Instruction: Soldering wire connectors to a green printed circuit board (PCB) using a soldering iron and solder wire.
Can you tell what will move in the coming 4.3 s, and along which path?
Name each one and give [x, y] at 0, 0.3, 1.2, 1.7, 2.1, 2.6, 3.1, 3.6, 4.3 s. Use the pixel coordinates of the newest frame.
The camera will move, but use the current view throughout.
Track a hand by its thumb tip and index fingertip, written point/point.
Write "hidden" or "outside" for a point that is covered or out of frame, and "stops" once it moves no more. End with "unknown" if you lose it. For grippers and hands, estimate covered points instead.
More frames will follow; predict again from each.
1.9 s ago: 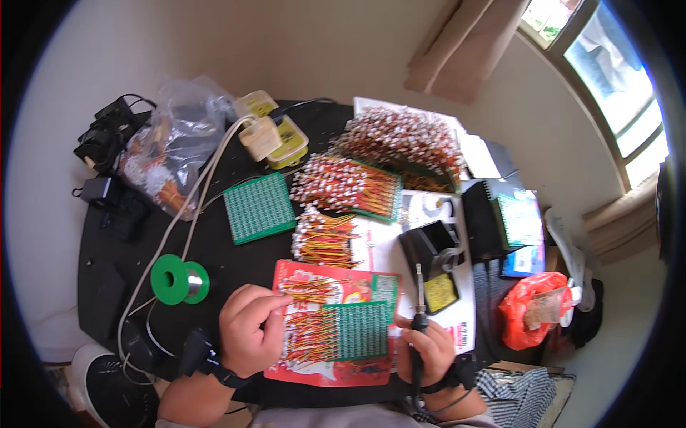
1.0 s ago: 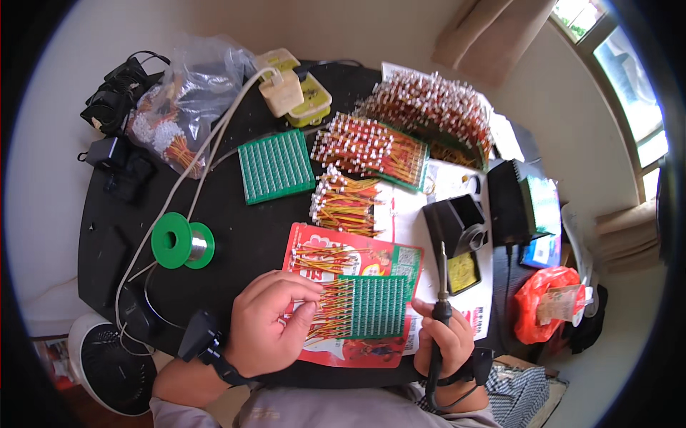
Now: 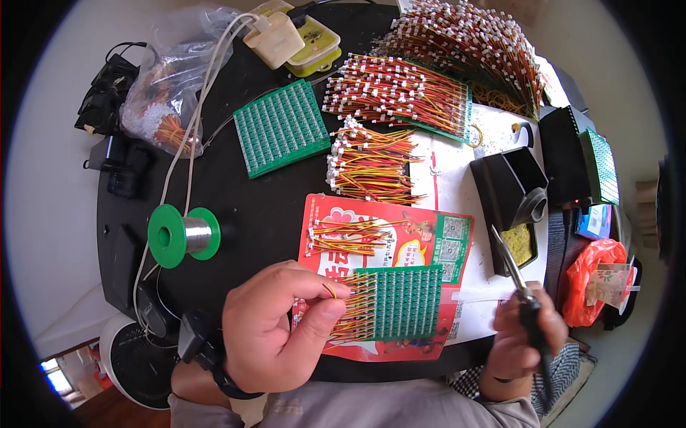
black-handled soldering iron: [530, 310] [594, 304] [498, 332] [492, 327] [492, 329] [483, 332] [475, 331] [482, 330] [450, 326]
red and yellow wire connector: [330, 291] [334, 290] [362, 286] [372, 291] [369, 292] [384, 300] [380, 294] [381, 297] [381, 283]
left hand: [328, 301]/[332, 294] [333, 290]/[338, 280] [346, 287]/[357, 278] [350, 293]/[363, 284] [348, 295]/[362, 285] [360, 305]/[376, 294] [354, 302]/[370, 290] [353, 303]/[372, 291] [358, 300]/[372, 287]
right hand: [520, 380]/[548, 308] [618, 322]/[597, 292] [494, 358]/[512, 325] [478, 347]/[504, 317] [482, 345]/[505, 319] [479, 350]/[496, 324] [466, 356]/[490, 322] [475, 351]/[496, 320] [428, 345]/[459, 316]

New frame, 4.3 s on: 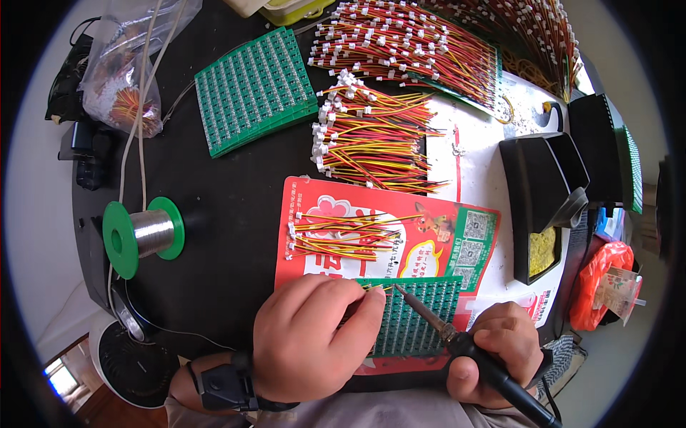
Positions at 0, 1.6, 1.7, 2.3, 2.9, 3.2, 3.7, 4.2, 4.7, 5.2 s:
right hand: [438, 371]/[478, 338] [432, 370]/[477, 335] [432, 369]/[477, 335] [448, 374]/[493, 337] [447, 364]/[488, 329] [447, 364]/[488, 329] [453, 367]/[492, 330] [458, 367]/[494, 328] [449, 364]/[490, 331] [448, 366]/[489, 331]

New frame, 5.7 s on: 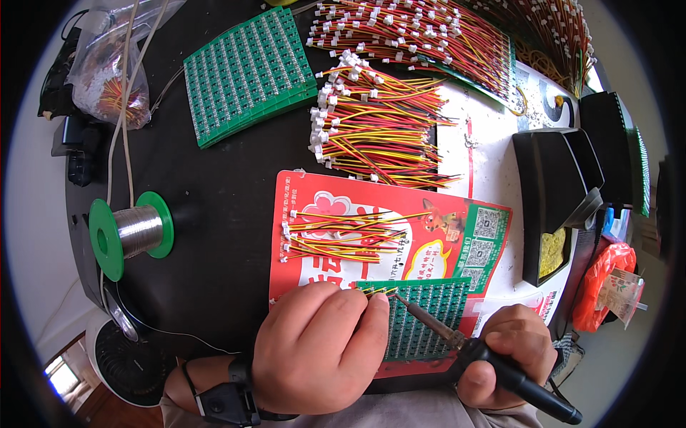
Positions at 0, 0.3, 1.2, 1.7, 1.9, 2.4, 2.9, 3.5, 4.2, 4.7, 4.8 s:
black-handled soldering iron: [477, 354] [485, 354] [484, 353] [479, 350] [478, 350] [490, 352] [513, 351] [590, 253] [586, 222] stops
left hand: [357, 314]/[376, 300] [356, 314]/[375, 300] [362, 314]/[373, 293] [361, 312]/[380, 297] [360, 311]/[378, 297] [364, 309]/[379, 297] [365, 309]/[378, 295] [316, 379]/[323, 382] [249, 375]/[249, 376] [275, 378]/[277, 375] [276, 377]/[278, 374]
right hand: [455, 381]/[500, 338] [468, 389]/[506, 339] [461, 380]/[502, 337] [452, 372]/[495, 335] [451, 373]/[497, 334] [473, 382]/[512, 334] [485, 378]/[528, 334] [590, 265]/[598, 247] [422, 426]/[421, 409] [435, 382]/[440, 378] [429, 382]/[433, 378]

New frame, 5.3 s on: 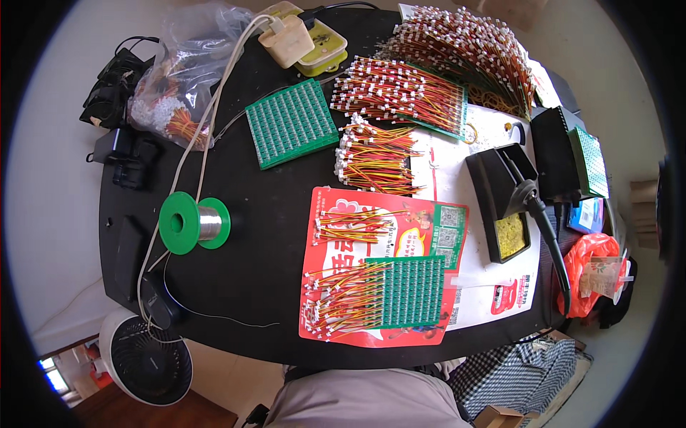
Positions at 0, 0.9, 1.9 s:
left hand: [285, 387]/[286, 385] [285, 393]/[286, 391] [282, 404]/[284, 402]
right hand: [432, 382]/[438, 380] [436, 389]/[441, 387] [447, 409]/[454, 408]

